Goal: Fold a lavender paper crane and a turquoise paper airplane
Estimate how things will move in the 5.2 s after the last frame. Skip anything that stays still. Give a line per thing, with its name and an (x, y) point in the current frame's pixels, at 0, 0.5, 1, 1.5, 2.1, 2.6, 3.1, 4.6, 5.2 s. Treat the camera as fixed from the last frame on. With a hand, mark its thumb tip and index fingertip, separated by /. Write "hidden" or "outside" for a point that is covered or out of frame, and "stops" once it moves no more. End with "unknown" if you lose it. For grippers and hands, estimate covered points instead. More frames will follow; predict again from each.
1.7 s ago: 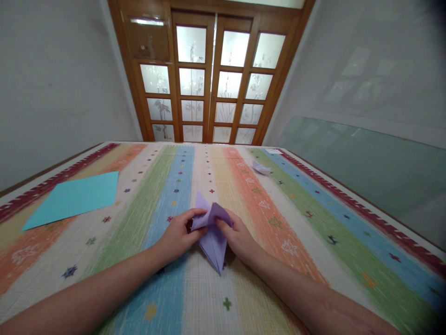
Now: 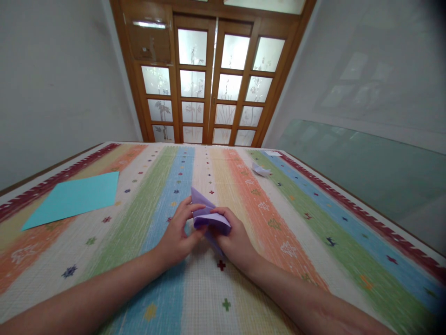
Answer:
partly folded lavender paper crane: (209, 222) (204, 225) (203, 235) (206, 237) (206, 234) (203, 234) (204, 231) (203, 235) (207, 243)
left hand: (204, 227)/(206, 208) (187, 210)/(198, 211) (187, 199)/(191, 200) (198, 216)/(190, 191) (192, 209)/(191, 210) (191, 218)/(192, 200) (186, 202)/(188, 205) (195, 208)/(201, 214) (196, 211)/(202, 216)
right hand: (210, 228)/(210, 214) (209, 234)/(204, 215) (208, 243)/(202, 213) (211, 244)/(203, 214) (213, 242)/(203, 216) (212, 243)/(200, 218) (213, 238)/(204, 219) (204, 240)/(205, 218) (202, 244)/(199, 237)

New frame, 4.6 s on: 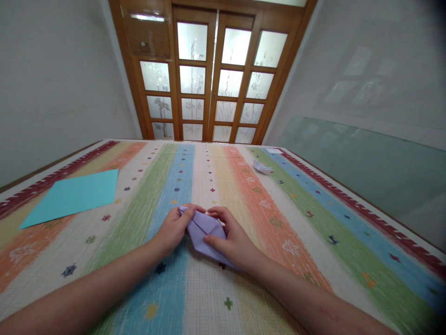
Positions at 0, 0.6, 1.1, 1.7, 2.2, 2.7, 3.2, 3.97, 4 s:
partly folded lavender paper crane: (205, 234) (208, 242) (213, 241) (211, 239) (212, 237) (208, 234) (209, 239) stops
left hand: (196, 207)/(202, 212) (198, 210)/(203, 214) (196, 209)/(201, 211) (189, 200)/(193, 207) (199, 212)/(197, 210) (195, 216)/(192, 213) (204, 239)/(215, 229) (207, 243)/(216, 228) (207, 243)/(216, 228)
right hand: (205, 239)/(207, 216) (204, 243)/(201, 235) (208, 239)/(204, 232) (207, 238)/(207, 231) (209, 239)/(209, 223) (216, 238)/(208, 223) (215, 241)/(210, 236) (217, 242)/(215, 238) (217, 243)/(215, 238)

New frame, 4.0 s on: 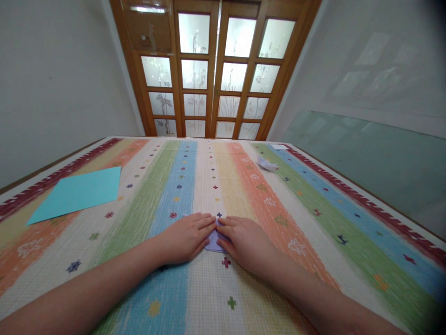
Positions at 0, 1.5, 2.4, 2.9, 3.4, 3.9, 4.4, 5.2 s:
partly folded lavender paper crane: (214, 237) (216, 237) (215, 238) (217, 245) stops
left hand: (210, 241)/(219, 226) (209, 239)/(213, 223) (207, 239)/(201, 241) (213, 252)/(212, 240) (212, 258)/(215, 237) (213, 249)/(214, 220) (214, 239)/(216, 218) (212, 240)/(212, 209)
right hand: (220, 241)/(218, 236) (262, 252)/(262, 262) (222, 234)/(215, 228) (223, 241)/(223, 237) (224, 240)/(217, 238) (220, 234)/(213, 221) (220, 231)/(213, 218) (219, 231)/(213, 213)

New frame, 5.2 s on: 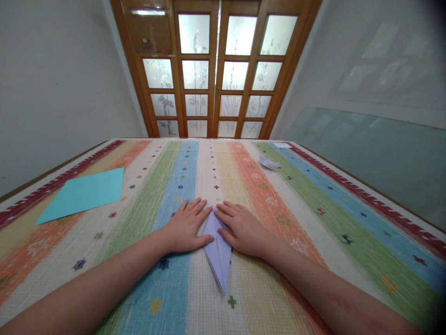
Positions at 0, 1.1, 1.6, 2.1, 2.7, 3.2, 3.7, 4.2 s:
left hand: (213, 240)/(213, 209) (211, 241)/(214, 220) (203, 275)/(202, 277) (199, 321)/(198, 328) (215, 276)/(235, 268) (209, 315)/outside (212, 243)/(222, 239) (209, 235)/(204, 213)
right hand: (220, 231)/(214, 212) (215, 222)/(212, 205) unknown

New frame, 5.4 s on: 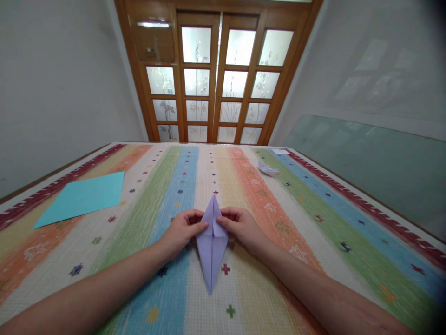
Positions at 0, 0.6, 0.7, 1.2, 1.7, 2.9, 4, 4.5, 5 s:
partly folded lavender paper crane: (212, 240) (213, 261) (213, 262) (216, 263) (211, 236) (218, 242) (214, 239) (215, 238) (217, 244)
left hand: (211, 224)/(210, 220) (214, 227)/(209, 236) (215, 228)/(208, 236) (218, 233)/(211, 246) (205, 214)/(205, 225) (212, 258)/(217, 250) (212, 252)/(212, 250) (210, 247)/(209, 249) (214, 254)/(220, 254)
right hand: (216, 218)/(213, 216) (211, 221)/(219, 233) (211, 224)/(218, 234) (214, 215)/(215, 226) (214, 225)/(214, 231) (220, 229)/(214, 223) (222, 254)/(219, 250) (223, 250)/(219, 252) (224, 251)/(222, 254)

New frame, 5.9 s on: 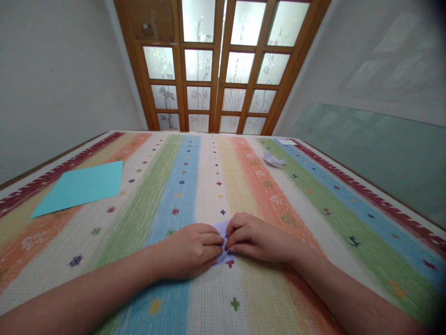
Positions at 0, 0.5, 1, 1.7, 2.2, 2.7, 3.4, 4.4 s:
left hand: (220, 259)/(224, 258) (216, 253)/(227, 255) (211, 249)/(226, 253) (212, 254)/(226, 256) (215, 257)/(231, 251) (206, 257)/(221, 268) (212, 262)/(232, 257) (220, 276)/(225, 265)
right hand: (230, 250)/(226, 254) (225, 243)/(228, 245) (224, 240)/(227, 243) (226, 240)/(229, 240) (237, 237)/(238, 230) (238, 236)/(238, 229) (238, 236)/(237, 229) (238, 236)/(226, 204)

